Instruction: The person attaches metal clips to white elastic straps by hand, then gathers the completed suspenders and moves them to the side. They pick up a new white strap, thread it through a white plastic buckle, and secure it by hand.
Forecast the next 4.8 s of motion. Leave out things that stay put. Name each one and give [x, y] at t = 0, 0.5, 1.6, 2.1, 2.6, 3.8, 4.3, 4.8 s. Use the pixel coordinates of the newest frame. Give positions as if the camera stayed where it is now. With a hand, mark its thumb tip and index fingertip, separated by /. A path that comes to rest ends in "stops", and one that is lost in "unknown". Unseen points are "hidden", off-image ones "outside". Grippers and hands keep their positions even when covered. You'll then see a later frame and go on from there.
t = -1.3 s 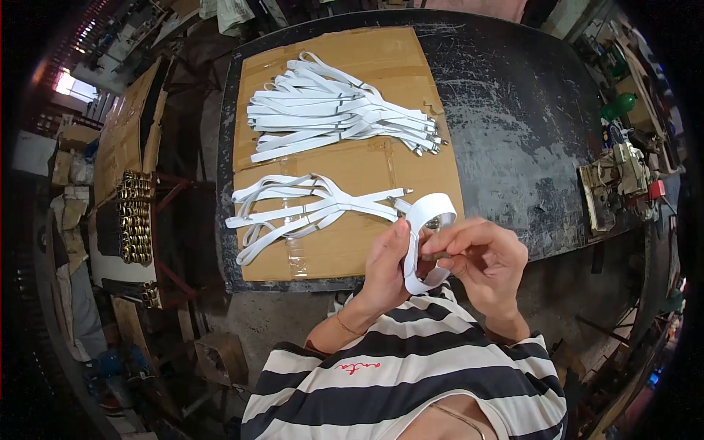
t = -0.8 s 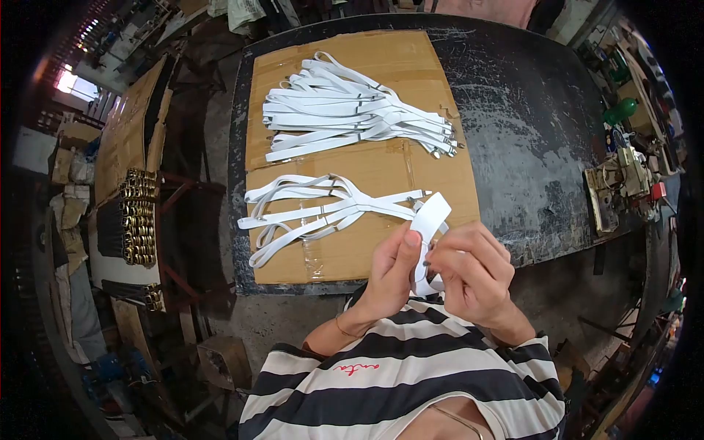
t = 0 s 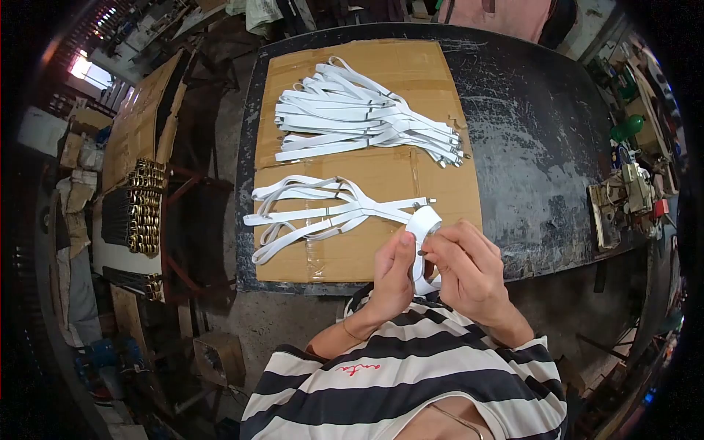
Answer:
white elastic suspender: [419, 244] [422, 242] [443, 243] [473, 254] [489, 267] [512, 269] [427, 281] [383, 282]
small metal clipper: [425, 254] [426, 266] hidden hidden [519, 249] [528, 298] hidden hidden
left hand: [403, 233]/[430, 237] [397, 232]/[428, 236] [418, 228]/[446, 236] [453, 240]/[477, 253] [476, 253]/[497, 264] [493, 247]/[514, 274] [382, 279]/[417, 278] [345, 294]/[389, 290]
right hand: [439, 255]/[434, 245] [437, 263]/[437, 265] [461, 267]/[459, 261] [485, 267]/[487, 265] [518, 256]/[522, 253] [524, 313]/[531, 308] [456, 371]/[459, 356] [435, 366]/[432, 355]

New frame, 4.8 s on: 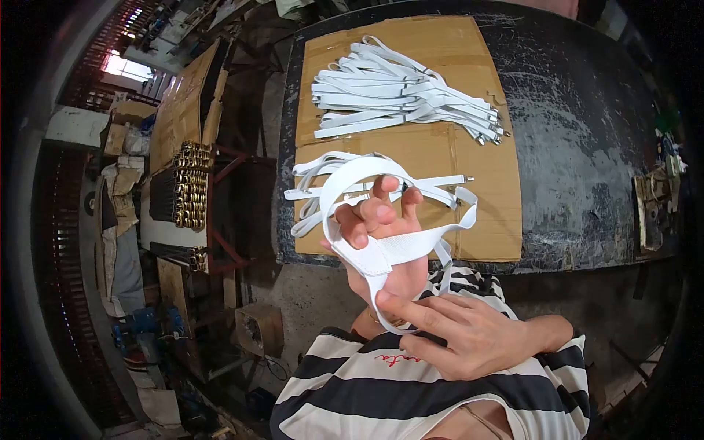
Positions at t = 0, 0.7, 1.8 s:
white elastic suspender: [368, 247] [399, 229] [404, 218]
left hand: [322, 254]/[363, 254] [377, 271]/[413, 237] [390, 270]/[422, 245]
right hand: [425, 348]/[420, 334] [430, 278]/[433, 260] [443, 274]/[444, 256]

